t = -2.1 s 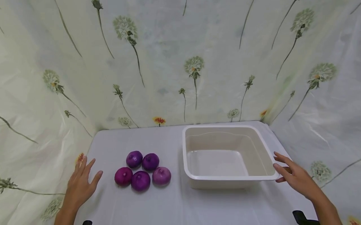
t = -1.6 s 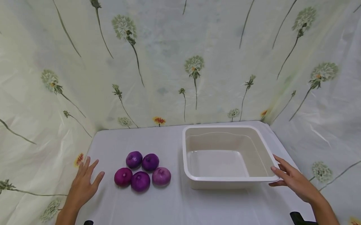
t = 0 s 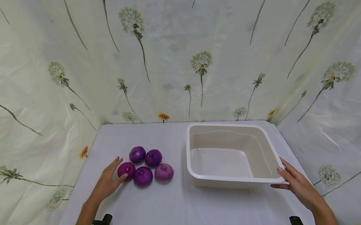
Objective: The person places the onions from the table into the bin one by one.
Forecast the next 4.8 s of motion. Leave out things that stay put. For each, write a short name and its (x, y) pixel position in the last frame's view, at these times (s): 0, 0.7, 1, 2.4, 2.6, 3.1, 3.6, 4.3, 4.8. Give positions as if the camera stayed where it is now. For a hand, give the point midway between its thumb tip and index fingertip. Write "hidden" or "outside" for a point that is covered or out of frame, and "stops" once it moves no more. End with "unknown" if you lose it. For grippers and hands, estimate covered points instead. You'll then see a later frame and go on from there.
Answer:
magenta onion: (126, 171) (127, 171) (127, 170) (124, 170) (124, 169) (124, 168) (124, 168) (125, 165) (128, 163)
white plastic bin: (232, 157) (232, 156) (232, 157) (232, 156) (232, 156) (231, 156) (228, 157) (225, 159) (223, 159)

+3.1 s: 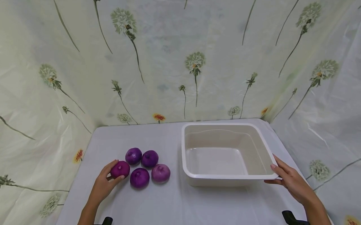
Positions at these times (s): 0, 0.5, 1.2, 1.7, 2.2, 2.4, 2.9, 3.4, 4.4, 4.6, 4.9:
magenta onion: (120, 170) (120, 170) (121, 167) (124, 164) (132, 157) (136, 155) (158, 147) (175, 142) (225, 150) (231, 154) (235, 157)
white plastic bin: (226, 154) (223, 155) (220, 157) (219, 157) (218, 158) stops
left hand: (131, 166) (130, 166) (131, 164) (133, 161) (141, 154) (144, 152) (165, 145) (183, 139) (233, 148) (238, 153) (244, 157)
right hand: (273, 156) (270, 157) (268, 157) (266, 158) (265, 158) (265, 158) (264, 158) (265, 158) stops

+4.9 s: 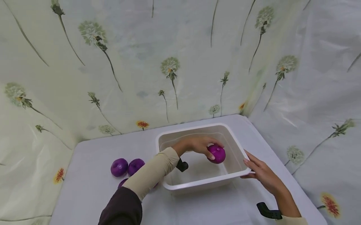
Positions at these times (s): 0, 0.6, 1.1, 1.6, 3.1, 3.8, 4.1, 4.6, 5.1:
magenta onion: (216, 154) (220, 168) (224, 170) (224, 171) (219, 170) stops
left hand: (225, 152) (229, 167) (232, 170) (231, 172) (208, 138) (163, 140) (152, 152) (141, 169) (137, 181)

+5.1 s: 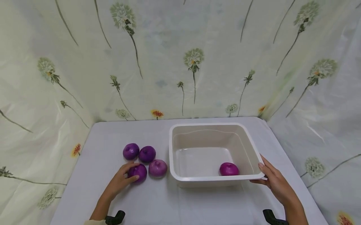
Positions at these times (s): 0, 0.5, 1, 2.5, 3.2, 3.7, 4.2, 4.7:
deep purple onion: (138, 173) (138, 174) (138, 172) (167, 131) (196, 126) (211, 130) (224, 136) (229, 141)
left hand: (148, 168) (148, 170) (146, 167) (173, 130) (202, 126) (218, 130) (231, 135) (237, 141)

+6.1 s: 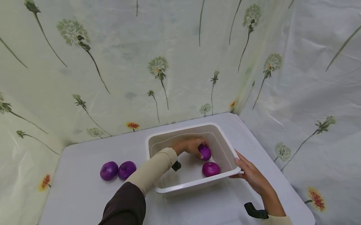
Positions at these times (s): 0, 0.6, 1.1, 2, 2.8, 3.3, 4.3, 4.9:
pale purple onion: (136, 183) (136, 183) (136, 183) (136, 183) (136, 183) (136, 183) (135, 183) (126, 178)
left hand: (211, 151) (212, 154) (212, 153) (208, 143) (158, 140) (145, 174) (149, 178) (140, 174)

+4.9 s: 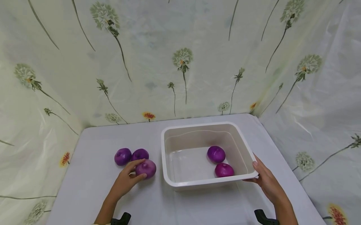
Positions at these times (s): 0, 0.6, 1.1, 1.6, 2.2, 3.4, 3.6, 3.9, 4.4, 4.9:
pale purple onion: (146, 169) (143, 158) (150, 149) (166, 141) (190, 139) (212, 158) (212, 163) (210, 168) (212, 173) (211, 174)
left hand: (154, 166) (151, 155) (157, 146) (171, 138) (193, 136) (218, 155) (219, 159) (218, 164) (218, 169) (218, 171)

